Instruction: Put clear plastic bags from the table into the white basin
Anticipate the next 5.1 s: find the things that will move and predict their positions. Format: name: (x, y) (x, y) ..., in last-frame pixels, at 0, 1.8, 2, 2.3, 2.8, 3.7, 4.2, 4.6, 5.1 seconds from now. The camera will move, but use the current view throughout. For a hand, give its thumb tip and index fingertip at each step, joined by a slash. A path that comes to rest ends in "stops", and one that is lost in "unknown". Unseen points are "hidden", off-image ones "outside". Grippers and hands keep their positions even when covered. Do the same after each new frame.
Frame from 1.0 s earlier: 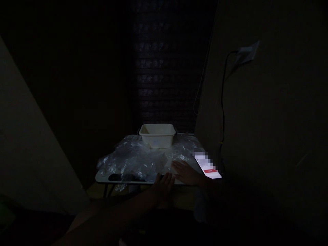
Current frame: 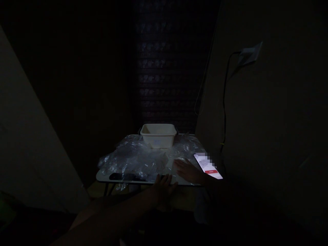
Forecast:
clear plastic bag: (178, 173) (186, 169) (185, 169) (185, 170) (187, 172) (188, 174) stops
left hand: (172, 209)/(178, 183) (196, 205)/(193, 177) (196, 204)/(194, 177) (198, 206)/(195, 180) (192, 177)/(190, 167) (191, 176)/(187, 172) (190, 175)/(190, 167) (189, 175)/(186, 164) (190, 174)/(186, 164)

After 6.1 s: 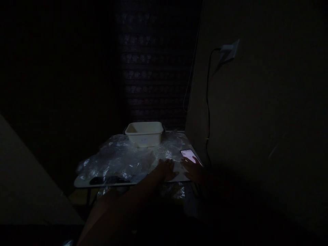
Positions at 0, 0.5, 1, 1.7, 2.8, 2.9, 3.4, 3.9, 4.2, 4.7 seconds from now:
clear plastic bag: (174, 174) (174, 174) (174, 174) (172, 173) (171, 171) (171, 171) (171, 169) (170, 166) stops
left hand: (180, 174)/(175, 163) (180, 173)/(175, 163) (180, 175)/(176, 163) (160, 183)/(165, 165) unknown
right hand: (184, 174)/(180, 164) (186, 180)/(181, 172) (182, 172)/(178, 164) (189, 185)/(179, 169) (184, 172)/(178, 169) (184, 170)/(179, 169) (182, 167)/(179, 169) (180, 168)/(180, 170) (180, 168)/(179, 170) (181, 170)/(179, 164)

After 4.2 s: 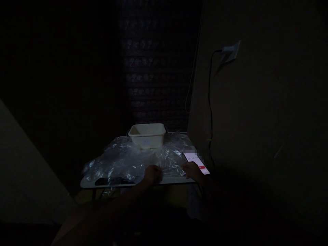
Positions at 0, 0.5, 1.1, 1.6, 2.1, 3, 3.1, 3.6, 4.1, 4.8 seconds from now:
left hand: (161, 171)/(161, 174) (161, 171)/(161, 170) (163, 166)/(164, 164) (173, 170)/(171, 161) (174, 174)/(167, 163) (171, 170)/(164, 162) (171, 170)/(164, 162) (171, 171)/(167, 162) (170, 173)/(167, 164) (171, 176)/(168, 165)
right hand: (183, 169)/(182, 171) (184, 171)/(182, 165) (186, 167)/(184, 162) (171, 167)/(168, 160) (172, 169)/(172, 162) (174, 167)/(174, 159) (177, 167)/(178, 157) (186, 161)/(182, 149) (185, 161)/(180, 149) (179, 164)/(171, 152)

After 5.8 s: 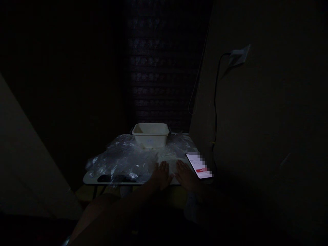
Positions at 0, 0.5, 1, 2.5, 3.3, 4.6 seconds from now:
clear plastic bag: (172, 169) (172, 169) (175, 169) (170, 154) (171, 164) (170, 169)
left hand: (174, 176)/(169, 165) (173, 175)/(167, 165) (179, 187)/(182, 175) (161, 153)/(164, 150) unknown
right hand: (175, 175)/(175, 164) (176, 174)/(178, 165) (185, 153)/(184, 148) (179, 153)/(178, 151) (186, 157)/(183, 155) (170, 173)/(169, 164)

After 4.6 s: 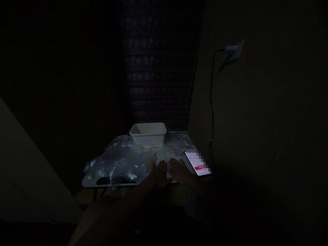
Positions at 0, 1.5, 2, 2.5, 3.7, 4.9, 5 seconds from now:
clear plastic bag: (169, 168) (171, 168) (176, 171) (176, 161) (170, 151) (173, 163) (173, 163)
left hand: (174, 179)/(167, 165) (171, 182)/(167, 178) (171, 184)/(171, 184) (173, 162)/(170, 157) (165, 152)/(165, 151) (165, 160)/(167, 159) (168, 165)/(168, 158)
right hand: (169, 171)/(168, 163) (185, 158)/(184, 155) (180, 172)/(183, 184) unknown

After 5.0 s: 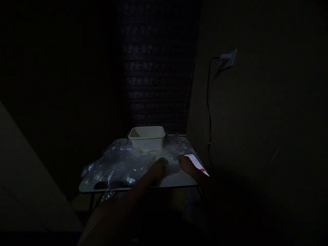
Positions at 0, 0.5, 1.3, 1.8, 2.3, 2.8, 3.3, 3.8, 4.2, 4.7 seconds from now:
clear plastic bag: (172, 166) (168, 170) (168, 171) (168, 170) (169, 169) (169, 170) (169, 165) (169, 165) (167, 165) (164, 153)
left hand: (166, 168)/(167, 162) (178, 189)/(173, 168) (179, 190)/(173, 168) (179, 190)/(173, 167) (180, 187)/(171, 166) (179, 187)/(172, 167) (173, 174)/(166, 157) (159, 157)/(159, 153) (162, 163)/(162, 164) (162, 155)/(160, 155)
right hand: (178, 162)/(174, 160) (168, 175)/(165, 168) unknown

